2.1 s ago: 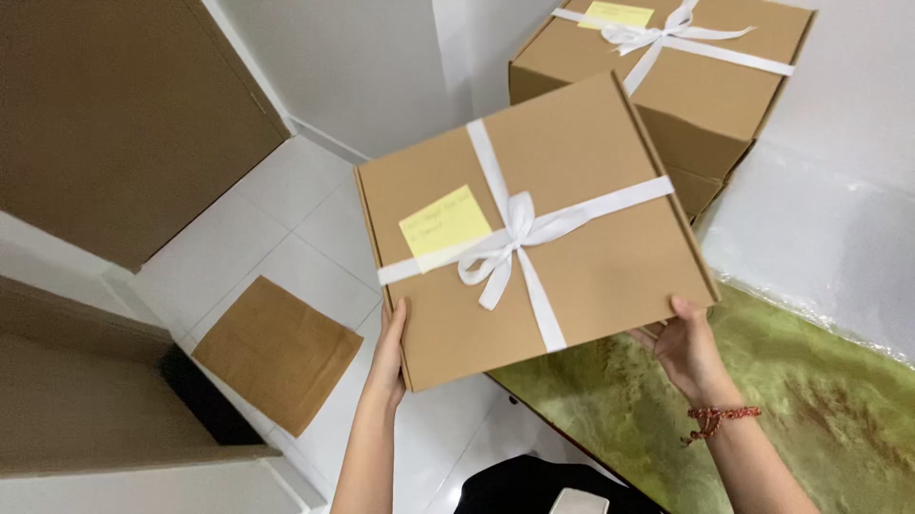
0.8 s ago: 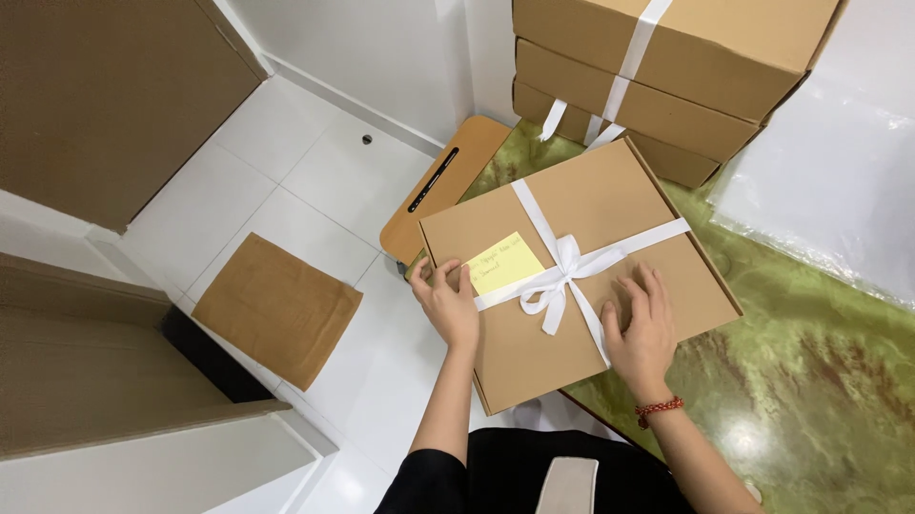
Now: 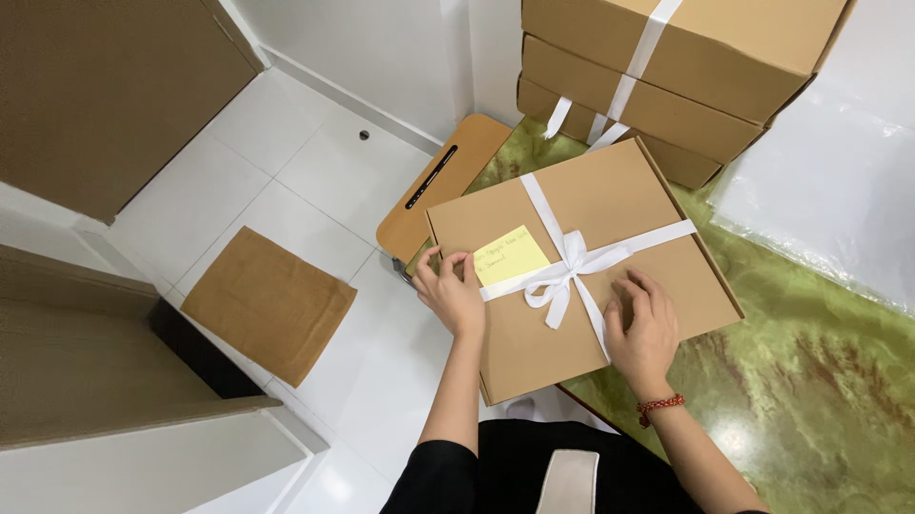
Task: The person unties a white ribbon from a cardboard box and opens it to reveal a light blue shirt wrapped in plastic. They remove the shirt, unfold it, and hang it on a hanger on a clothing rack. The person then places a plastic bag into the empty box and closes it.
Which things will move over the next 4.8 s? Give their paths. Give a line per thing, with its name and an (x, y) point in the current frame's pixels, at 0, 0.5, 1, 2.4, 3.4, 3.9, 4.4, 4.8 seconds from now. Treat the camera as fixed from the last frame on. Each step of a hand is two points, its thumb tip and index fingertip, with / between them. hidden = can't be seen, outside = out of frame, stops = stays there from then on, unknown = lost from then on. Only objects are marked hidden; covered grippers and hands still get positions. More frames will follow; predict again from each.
yellow handwritten sticky note: (509, 258) (509, 259) (758, 329) outside outside hidden hidden hidden
left hand: (472, 259)/(465, 262) (471, 265)/(469, 265) (712, 301)/(706, 297) outside (881, 315)/(887, 290) (579, 316)/(567, 302) (574, 306)/(561, 301) (528, 308)/(520, 295)
right hand: (614, 304)/(619, 282) (611, 308)/(624, 280) (765, 340)/(779, 315) outside outside (785, 360)/(771, 345) (605, 266)/(619, 254) (603, 255)/(601, 267)

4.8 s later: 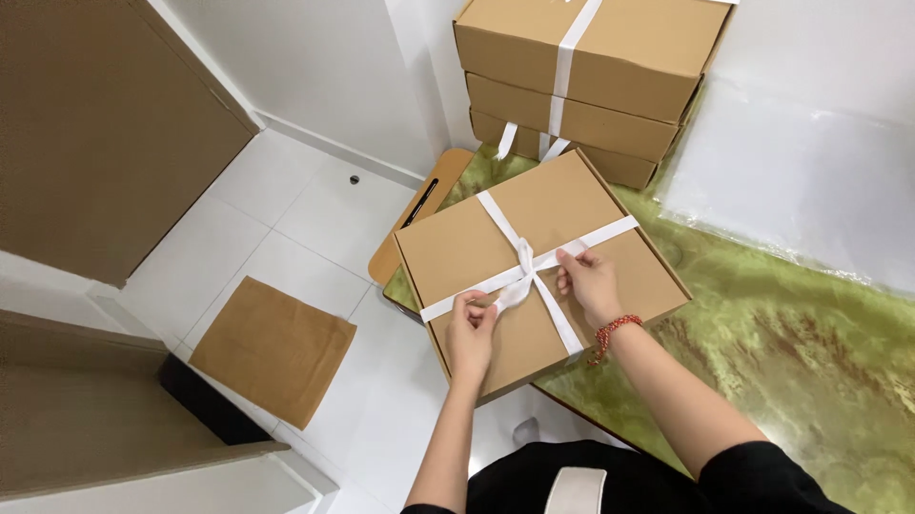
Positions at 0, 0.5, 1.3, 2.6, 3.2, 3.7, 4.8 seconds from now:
brown cardboard box: (536, 271) (536, 271) (536, 271) (526, 259) (515, 256) (585, 270) (820, 293)
white ribbon: (525, 270) (524, 272) (609, 209) (537, 294) (531, 325) (581, 362) (526, 323)
left hand: (492, 311)/(485, 299) (419, 281)/(403, 268) (570, 163)/(569, 134) (439, 325)/(450, 331) (450, 316)/(448, 327) (489, 344)/(498, 350) (247, 368)/(344, 314)
right hand: (557, 254)/(557, 266) (753, 235)/(717, 234) (743, 326)/(763, 300) (662, 245)/(685, 294) (643, 250)/(652, 280) (729, 303)/(715, 301) outside

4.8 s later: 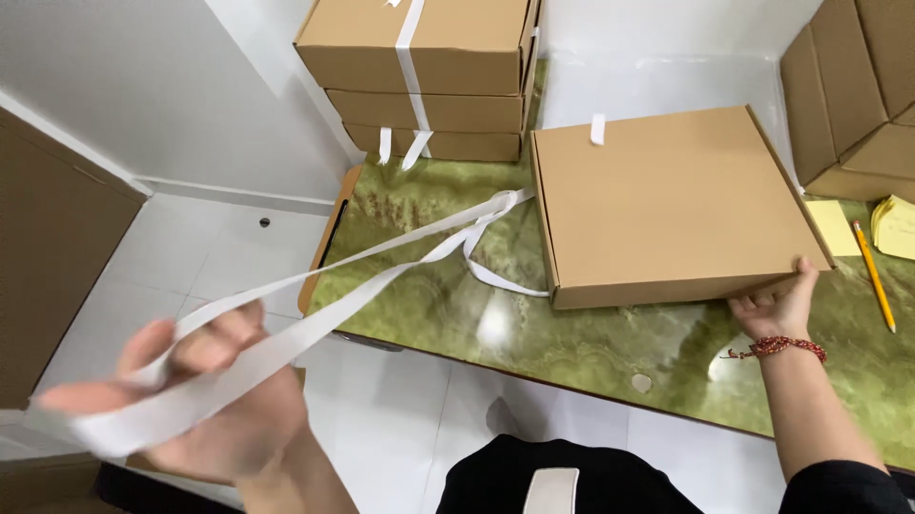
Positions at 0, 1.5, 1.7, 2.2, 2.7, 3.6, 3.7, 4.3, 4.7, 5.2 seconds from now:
brown cardboard box: (672, 207) (680, 241) stops
white ribbon: (357, 293) outside outside outside outside outside outside outside outside outside
right hand: (798, 255)/(766, 265) outside outside outside (580, 453)/(564, 424) outside outside/(528, 510) outside outside (609, 366)/(615, 347)

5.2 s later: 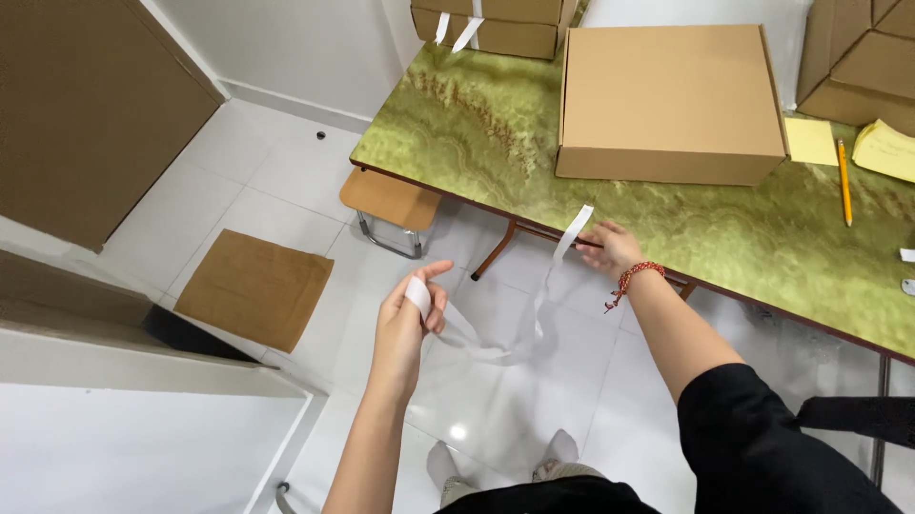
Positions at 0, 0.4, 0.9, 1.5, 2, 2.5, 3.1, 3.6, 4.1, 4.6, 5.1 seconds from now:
white ribbon: (493, 351) (498, 302) (486, 322) (470, 264) (538, 269) (564, 263) (582, 247) (538, 276) (484, 300) (622, 249) (652, 214)
left hand: (419, 274)/(450, 263) (445, 269)/(472, 268) (437, 250)/(466, 250) (476, 223)/(491, 181) (526, 234)/(529, 201) (551, 245)/(561, 237) (575, 269)/(595, 281) (555, 232)/(575, 210) (390, 215)/(404, 200) (496, 280)/(521, 280) (556, 300)/(609, 322)
right hand: (593, 225)/(603, 222) (577, 184)/(569, 198) (494, 243)/(492, 259) (518, 205)/(476, 228) (540, 235)/(528, 248) (567, 221)/(545, 223) (610, 165)/(583, 161) (543, 283)/(523, 291) (568, 360)/(561, 364) (635, 240)/(607, 241) (680, 168)/(640, 140)

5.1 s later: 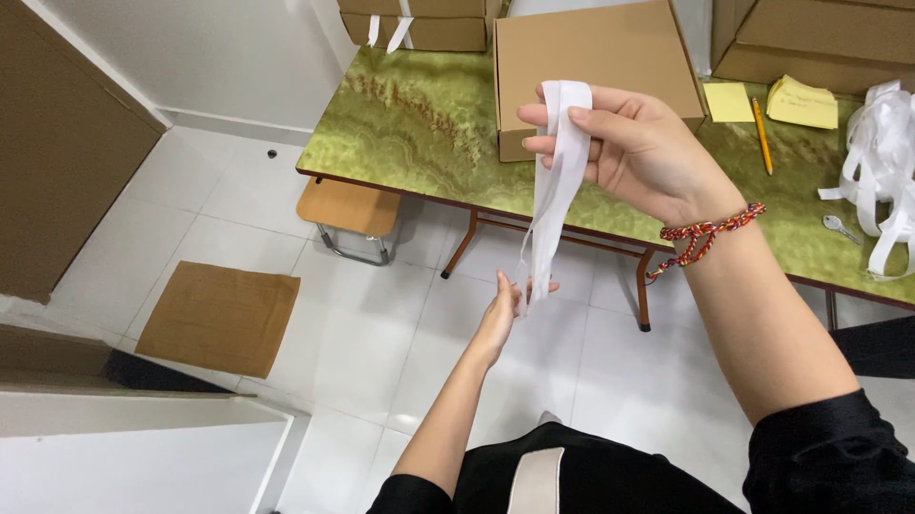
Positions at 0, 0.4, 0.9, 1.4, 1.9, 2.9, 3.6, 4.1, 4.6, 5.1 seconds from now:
white ribbon: (558, 164) (545, 188) (596, 191) (700, 257) (909, 188) (882, 172) (873, 160) stops
left hand: (501, 270)/(557, 286) (524, 206)/(519, 184) (621, 178)/(610, 185) (792, 219)/(776, 229) outside (882, 115)/(899, 113) (694, 184)/(692, 185) (549, 197)/(551, 199) (487, 173)/(495, 174) (483, 179)/(483, 182)
right hand: (571, 115)/(538, 96) (552, 160)/(526, 144) (626, 176)/(600, 158) (782, 174)/(688, 207) outside/(843, 188) (876, 218)/(903, 204) (834, 191)/(873, 170) (693, 128)/(674, 157) (643, 99)/(636, 154) (625, 115)/(629, 164)

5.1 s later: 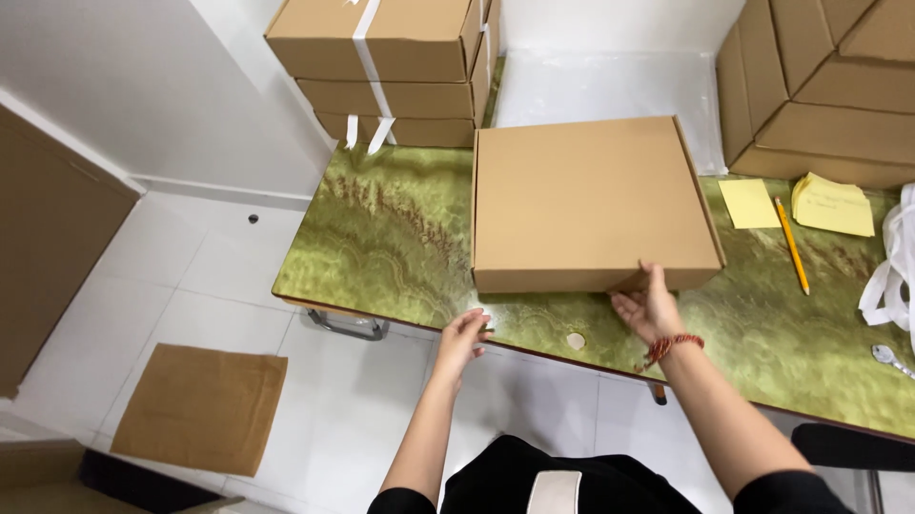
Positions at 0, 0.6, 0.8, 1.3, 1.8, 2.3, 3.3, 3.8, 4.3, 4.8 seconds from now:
brown cardboard box: (593, 204) (489, 252) (488, 251) (487, 237) (463, 206) (458, 198) stops
light blue shirt in clear plastic bag: hidden hidden hidden (471, 265) (471, 265) (463, 272) (458, 250) (465, 265) (453, 250) (432, 231)
left hand: (484, 316)/(483, 311) (449, 338)/(458, 352) (394, 375)/(440, 352) (441, 318)/(446, 309) (433, 332)/(432, 349) (407, 322)/(382, 305) (302, 232)/(326, 233) (264, 235)/(302, 196) (261, 205)/(298, 166) (612, 182)/(620, 137)
right hand: (641, 252)/(645, 286) (551, 305)/(558, 337) (560, 326)/(563, 343) (571, 215)/(569, 242) (474, 68)/(486, 32) (509, 264)/(521, 214) (551, 182)/(544, 162) (586, 208)/(555, 185) (672, 214)/(644, 185) (621, 177)/(623, 163)

